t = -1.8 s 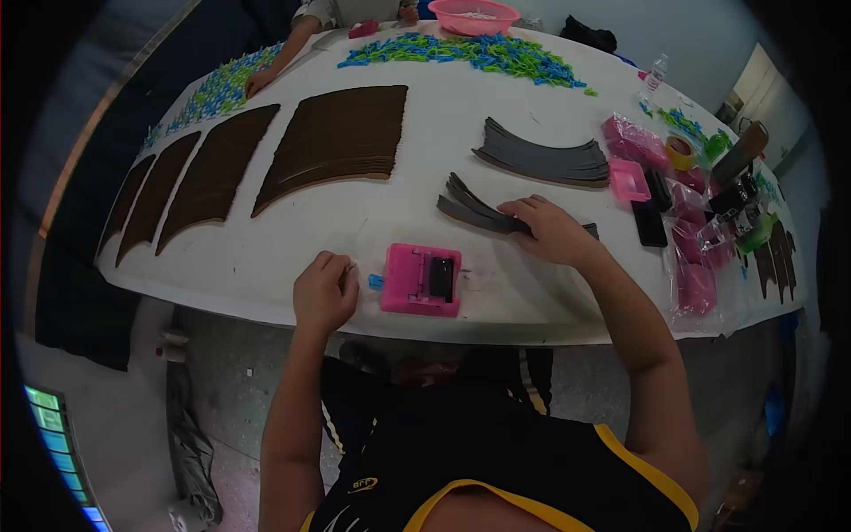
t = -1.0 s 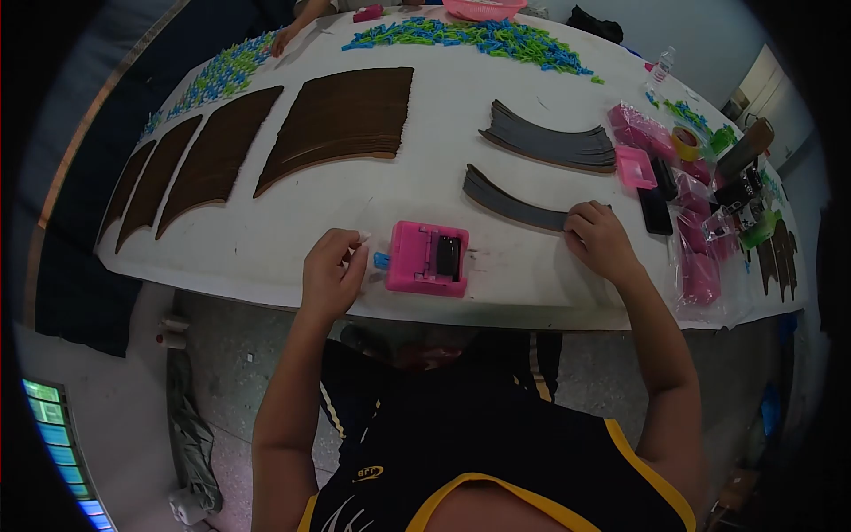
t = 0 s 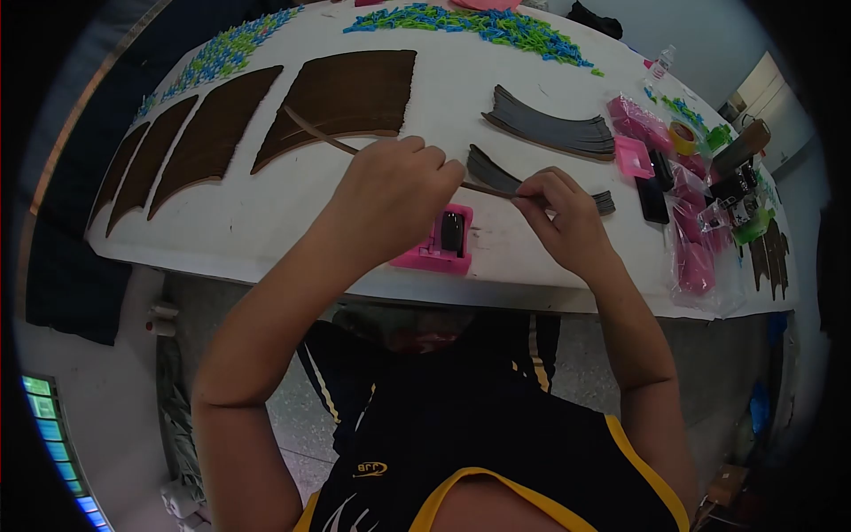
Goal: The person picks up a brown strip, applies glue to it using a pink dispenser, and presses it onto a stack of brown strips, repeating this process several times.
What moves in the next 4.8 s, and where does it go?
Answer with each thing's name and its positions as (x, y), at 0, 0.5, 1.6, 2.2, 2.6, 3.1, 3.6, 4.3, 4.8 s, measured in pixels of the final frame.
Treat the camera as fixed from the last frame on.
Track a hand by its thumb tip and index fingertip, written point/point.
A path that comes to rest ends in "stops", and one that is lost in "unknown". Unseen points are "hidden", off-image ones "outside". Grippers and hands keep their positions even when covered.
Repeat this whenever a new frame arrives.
thin curved brown strip: (392, 165) (378, 135) (374, 136) (366, 210) (363, 211) (471, 230) (519, 235) (576, 187) (530, 185)
left hand: (429, 187)/(433, 189) (431, 195)/(433, 196) (420, 200)/(418, 205) (425, 231)/(440, 224) (429, 230)/(441, 225) (438, 234)/(451, 229) (437, 235)/(451, 230) (479, 227)/(486, 223) (430, 184)/(434, 170)
right hand: (518, 200)/(525, 194) (465, 217)/(465, 208) (457, 224)/(455, 210) (487, 232)/(475, 227) (489, 231)/(476, 226) (567, 250)/(560, 243) (598, 257)/(596, 246) (668, 177)/(664, 166) (629, 181)/(629, 177)

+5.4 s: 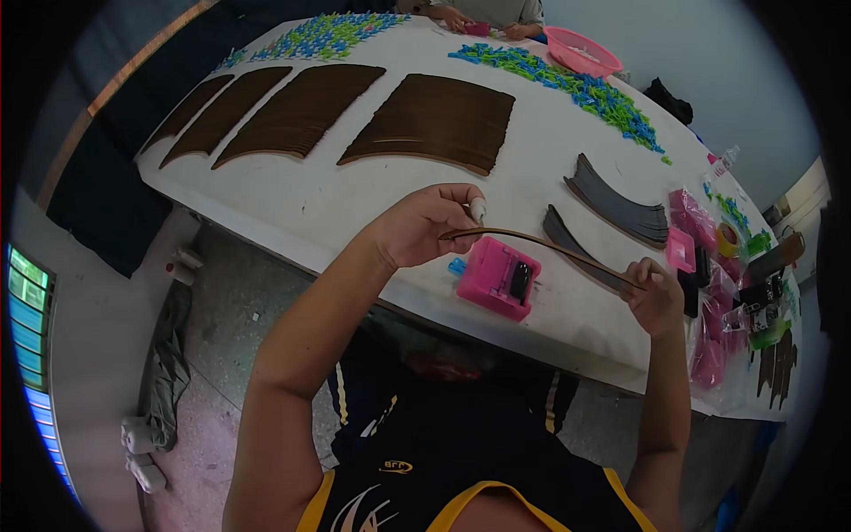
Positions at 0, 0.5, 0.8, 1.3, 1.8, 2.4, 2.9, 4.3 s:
thin curved brown strip: (555, 246) (524, 221) (491, 187) (421, 162) (416, 168) (414, 167) (414, 161) (414, 157)
left hand: (463, 223)/(472, 213) (416, 218)/(423, 206) (374, 198)/(379, 191) (367, 177)/(377, 170) (397, 198)/(397, 194) (406, 194)/(401, 180) (410, 188)/(402, 171) (370, 193)/(357, 182)
right hand: (656, 278)/(645, 281) (662, 273)/(644, 256) (602, 228)/(606, 207) (492, 175)/(494, 172) (482, 193)/(487, 188) (483, 221)/(478, 203) (474, 216)/(479, 186) (479, 217)/(483, 186)

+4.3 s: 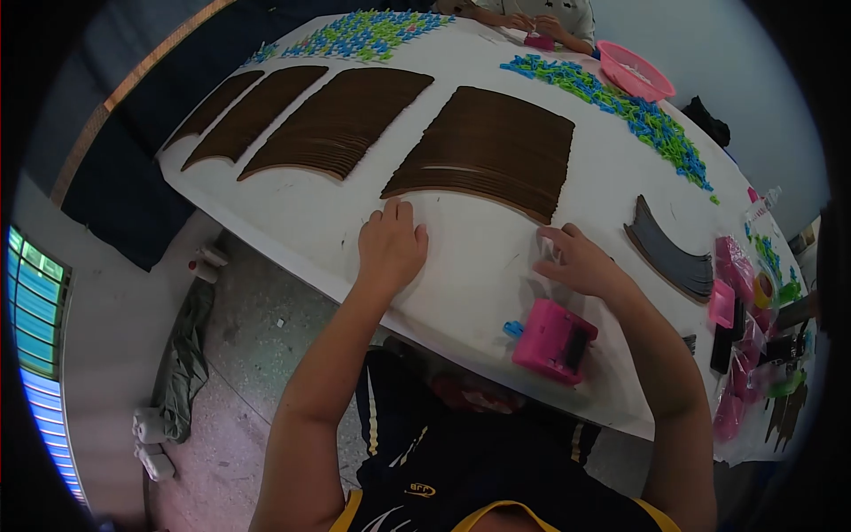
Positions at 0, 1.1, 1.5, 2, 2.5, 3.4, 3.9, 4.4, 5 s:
thin curved brown strip: hidden hidden hidden hidden hidden (595, 308) (546, 269) (572, 241) (578, 241)
left hand: (420, 230)/(406, 216) (408, 219)/(398, 210) (404, 217)/(393, 216) (414, 226)/(404, 225) (522, 334)/(525, 309) (613, 339)/(620, 338) (594, 333)/(596, 333) (587, 332)/(581, 337) (589, 337)/(580, 336)
right hand: (538, 268)/(543, 230) (654, 345)/(662, 333) (648, 345)/(654, 343) (646, 343)/(653, 342) (649, 348)/(656, 345) (658, 346)/(668, 343) (617, 348)/(623, 344) (589, 347)/(589, 337) (581, 345)/(586, 335)

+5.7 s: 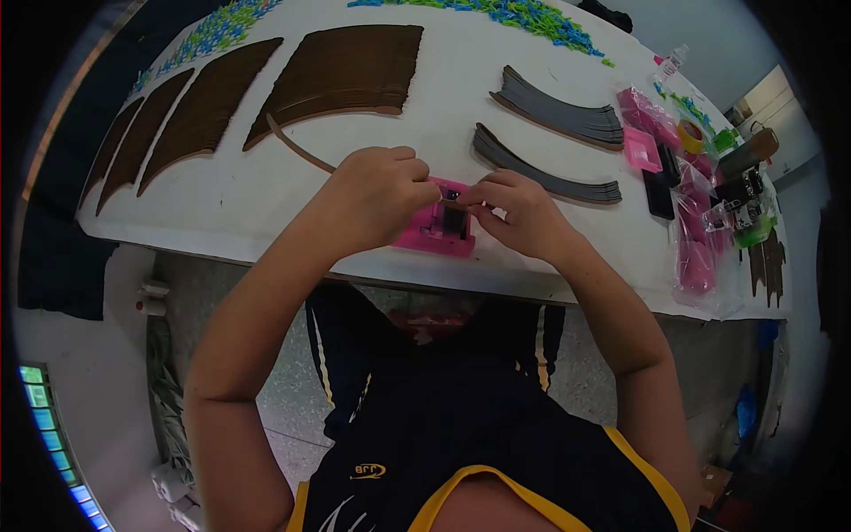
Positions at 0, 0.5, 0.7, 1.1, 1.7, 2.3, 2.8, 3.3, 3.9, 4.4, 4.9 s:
thin curved brown strip: (348, 177) (366, 192) (369, 192) (460, 209) (521, 221) (580, 194) (546, 160) (502, 162) (509, 176) (530, 211) (526, 212)
left hand: (408, 201)/(423, 197) (431, 213)/(439, 206) (431, 212)/(439, 207) (432, 212)/(445, 207) (426, 209)/(449, 204) (470, 207)/(484, 200) (431, 167)/(438, 143) (373, 160)/(372, 147) (386, 176)/(390, 158) (440, 202)/(457, 198) (433, 207)/(442, 205)
right hand: (478, 210)/(462, 202) (494, 217)/(477, 208) (494, 218)/(477, 209) (557, 234)/(546, 226) (605, 247)/(600, 239) (679, 200)/(675, 186) (668, 169)/(666, 157) (636, 178)/(635, 170) (649, 196)/(650, 190) (623, 239)/(619, 230) (611, 240)/(606, 232)

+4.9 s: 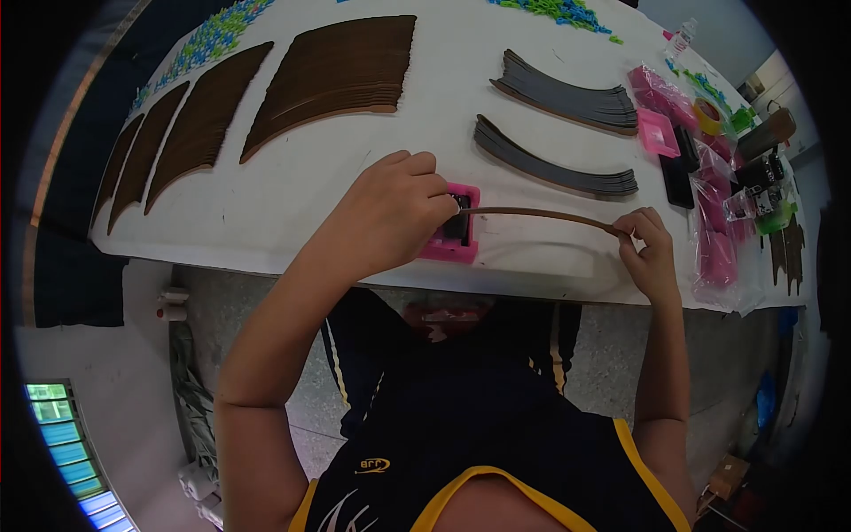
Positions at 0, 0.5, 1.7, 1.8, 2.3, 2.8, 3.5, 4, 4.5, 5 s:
thin curved brown strip: (532, 211) (531, 213) (462, 157) (451, 136) (354, 88) (328, 118) (327, 132) (316, 133) (313, 130) (314, 125)
left hand: (430, 214)/(439, 211) (433, 216)/(440, 214) (309, 192)/(316, 183) (299, 194)/(303, 183) (256, 189)/(253, 180) (262, 168)/(265, 155) (305, 171)/(310, 167) (309, 172)/(299, 158) (313, 162)/(300, 150) (312, 158)/(300, 144)
right hand: (627, 237)/(621, 228) (627, 235)/(621, 228) (644, 194)/(620, 176) (621, 183)/(602, 150) (473, 95)/(469, 81) (408, 104)/(407, 99) (396, 129)/(401, 122) (403, 139)/(401, 118) (398, 163)/(391, 131) (397, 161)/(393, 121)

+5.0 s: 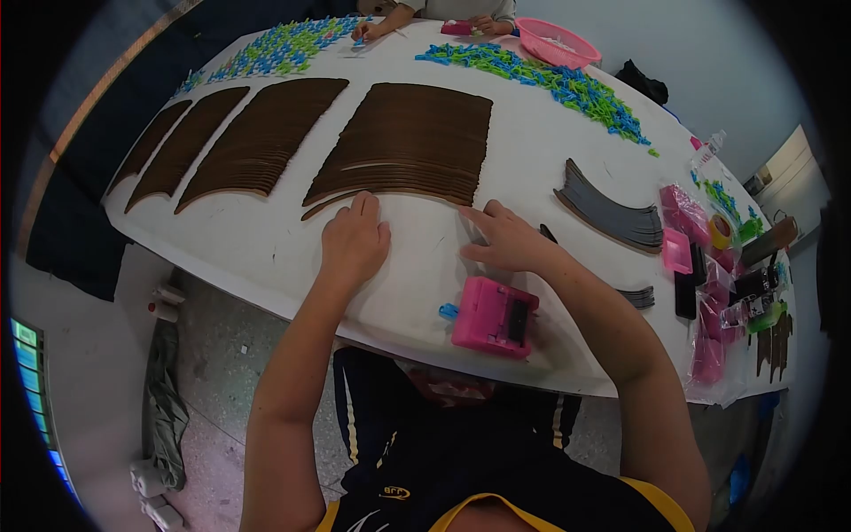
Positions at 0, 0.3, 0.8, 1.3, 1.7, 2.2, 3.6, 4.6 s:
thin curved brown strip: hidden hidden hidden hidden hidden hidden (494, 264) (495, 211)
left hand: (384, 226)/(374, 208) (383, 226)/(373, 208) (345, 237)/(331, 222) (345, 236)/(330, 219) (344, 234)/(329, 217) (339, 237)/(331, 227) (510, 283)/(505, 285) (528, 300)/(522, 303)
right hand: (466, 253)/(465, 210) (466, 255)/(467, 211) (529, 247)/(525, 231) (613, 290)/(612, 283) (609, 305)/(611, 295) (608, 306)/(614, 304) (592, 300)/(598, 296) (526, 315)/(532, 303)

